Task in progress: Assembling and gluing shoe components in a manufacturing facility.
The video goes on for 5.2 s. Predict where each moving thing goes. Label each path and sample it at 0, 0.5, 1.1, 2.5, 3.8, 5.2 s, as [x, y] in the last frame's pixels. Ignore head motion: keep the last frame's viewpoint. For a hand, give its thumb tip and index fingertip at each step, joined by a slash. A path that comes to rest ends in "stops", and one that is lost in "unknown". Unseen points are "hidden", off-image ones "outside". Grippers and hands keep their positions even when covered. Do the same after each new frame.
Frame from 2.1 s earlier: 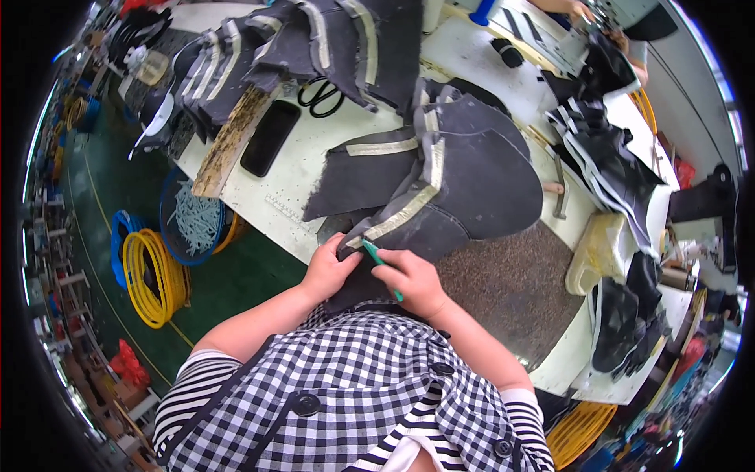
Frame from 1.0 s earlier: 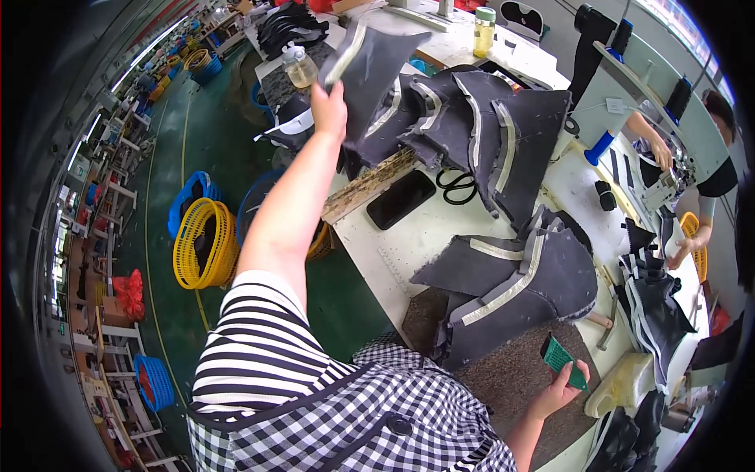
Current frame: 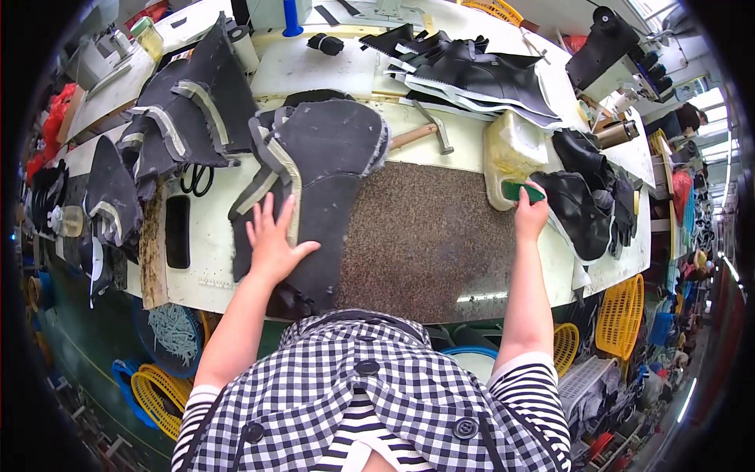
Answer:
green glue brush: [521, 191] [411, 166] [317, 162] [311, 232] [305, 153] [378, 217]
dark gray taped shoe upper: [250, 212] [250, 212] [250, 212] [250, 212] [250, 212] [91, 164]
left hand: [307, 244]/[286, 200] [276, 172]/[275, 169] [286, 143]/[292, 146] [298, 134]/[304, 135] [277, 243]/[255, 231] unknown
right hand: [527, 189]/[532, 186] [420, 155]/[422, 143] [315, 151]/[312, 144] [314, 236]/[306, 235] [310, 152]/[308, 141] [375, 203]/[371, 184]

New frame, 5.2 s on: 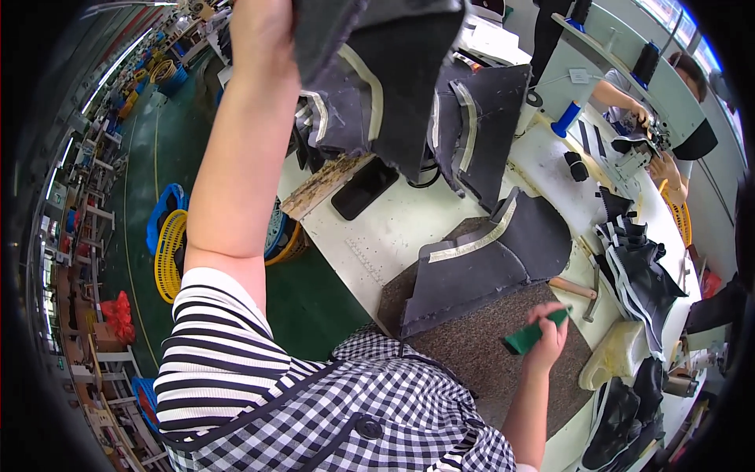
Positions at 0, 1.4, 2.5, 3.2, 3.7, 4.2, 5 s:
green glue brush: [534, 332] [495, 312] [601, 380] [548, 256] [551, 236] [495, 279] [430, 301]
dark gray taped shoe upper: [336, 24] [353, 94] stops
dark gray taped shoe upper: [401, 83] [517, 260] [507, 290] [494, 300] [507, 296] stops
left hand: outside [455, 229]/[454, 224] [438, 347]/[467, 321] [514, 246]/[513, 249] [499, 283]/[510, 258] [447, 328]/[466, 314] [426, 329]/[439, 317]
right hand: [540, 321]/[550, 308] [508, 280]/[518, 274] [606, 379]/[611, 378] [555, 252]/[559, 247] [554, 237]/[558, 231] [501, 275]/[501, 267] [435, 311]/[431, 303]

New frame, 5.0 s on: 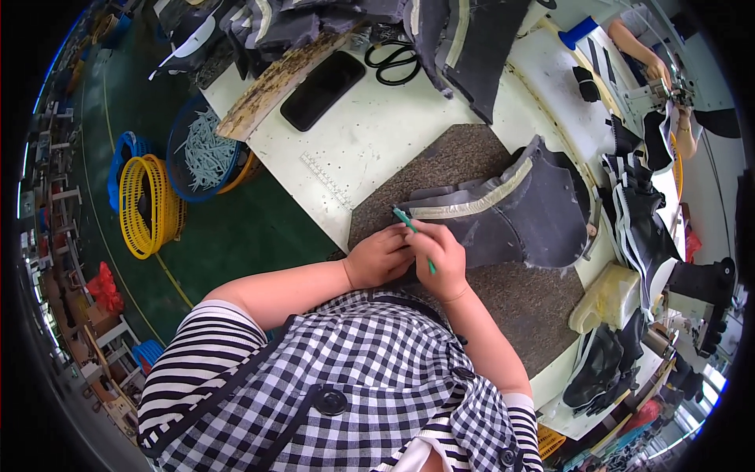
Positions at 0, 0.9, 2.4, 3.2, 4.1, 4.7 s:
green glue brush: [413, 231] [556, 179] [543, 267] [563, 323] [575, 299] [530, 174]
dark gray taped shoe upper: [495, 218] [495, 218] [492, 231] outside outside outside
dark gray taped shoe upper: hidden hidden [519, 203] [519, 203] [491, 235] [480, 235]
left hand: [408, 261]/[423, 248] [407, 258]/[424, 250] [430, 248]/[432, 209] outside [464, 214]/[467, 187] [460, 230]/[471, 218]
right hand: [419, 243]/[414, 235] [554, 185]/[553, 172] [556, 275]/[561, 271] [573, 333]/[580, 327] [584, 299]/[586, 292] [536, 176]/[540, 168]

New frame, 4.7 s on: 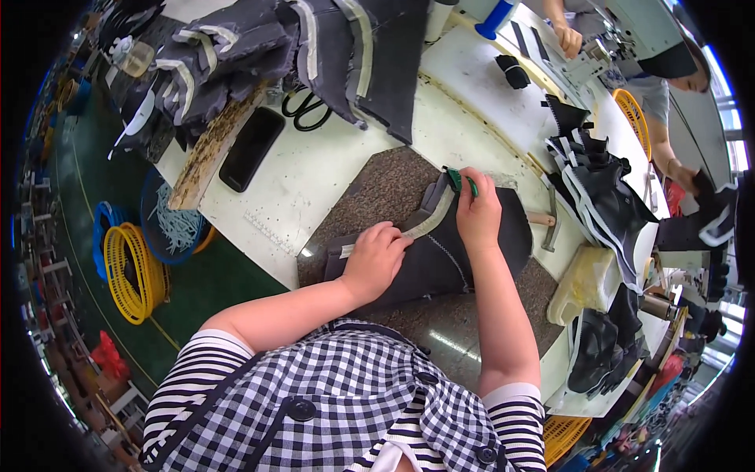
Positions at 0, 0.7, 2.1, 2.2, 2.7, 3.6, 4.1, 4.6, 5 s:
green glue brush: [460, 183] [438, 236] [341, 281] [394, 266] [419, 228] [551, 274] [522, 302] [548, 338] [572, 311]
dark gray taped shoe upper: [436, 245] [436, 245] [418, 265] [403, 269] [406, 258] [352, 223] outside hidden hidden
left hand: [402, 255]/[410, 241] [387, 271]/[402, 253] [334, 300]/[333, 294] [333, 298]/[334, 295] [327, 293]/[299, 254] [273, 230]/[310, 134] outside [351, 279]/[375, 251] [358, 277]/[385, 238]
right hand: [467, 183]/[469, 174] [438, 235]/[441, 228] [354, 287]/[341, 277] [400, 273]/[390, 262] [424, 230]/[419, 221] [556, 288]/[560, 278] [532, 312]/[537, 302] [556, 342]/[562, 339] [581, 313]/[586, 313]

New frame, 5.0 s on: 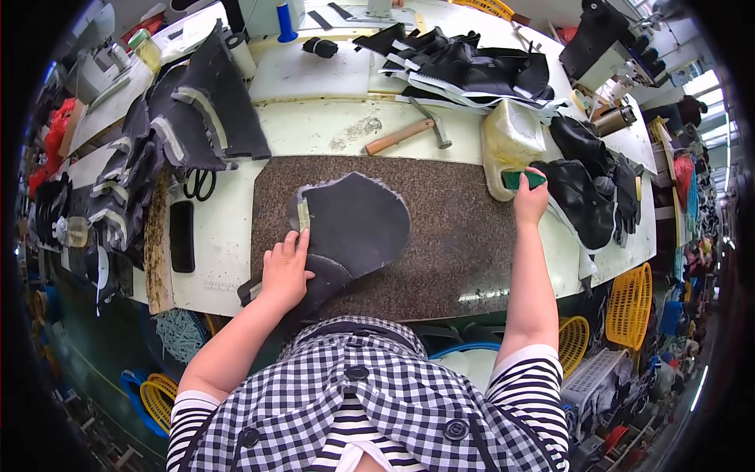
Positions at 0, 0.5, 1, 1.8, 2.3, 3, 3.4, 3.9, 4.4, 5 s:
green glue brush: [521, 181] [387, 199] [338, 234] [318, 230] [292, 290] [321, 253] [359, 165] [451, 156] [433, 231] [513, 176]
dark gray taped shoe upper: [336, 242] [336, 242] [336, 242] [330, 258] [319, 242] [324, 257] [330, 249] [175, 254] [95, 80] [141, 125]
left hand: [309, 276]/[304, 232] [315, 274]/[309, 225] [318, 272]/[291, 252] [295, 294]/[273, 292] [282, 303]/[280, 291] [285, 305]/[284, 288] [282, 305]/[282, 289] [155, 234]/[156, 205] [93, 102]/[91, 113] [156, 155]/[163, 146]
right hand: [530, 176]/[536, 173] [389, 189]/[395, 179] [331, 227]/[334, 219] [317, 237]/[307, 231] [294, 296]/[284, 296] [321, 272]/[311, 270] [351, 171]/[350, 165] [449, 152]/[454, 144] [431, 224]/[438, 218] [519, 175]/[523, 169]

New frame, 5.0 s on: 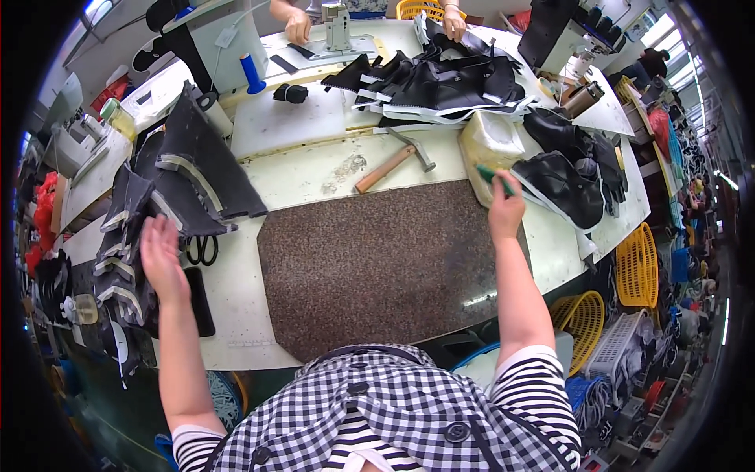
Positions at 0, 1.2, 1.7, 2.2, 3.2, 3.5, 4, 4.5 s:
white plastic cone: [586, 248] [586, 248] [586, 248] [587, 255] [587, 266] [586, 276] [585, 292] [544, 161]
left hand: [152, 234]/[156, 223] [412, 280]/[409, 270] [436, 274]/[438, 232] [426, 284]/[433, 244] [429, 283]/[437, 246] [418, 284]/[429, 247] [419, 282]/[429, 243] [416, 292]/[422, 261]
right hand: [500, 179]/[504, 173] [438, 268]/[437, 248] [565, 244]/[569, 237] [572, 246]/[574, 243] [572, 251]/[569, 239] [575, 256]/[579, 240] [583, 281]/[582, 292] [525, 155]/[537, 149]

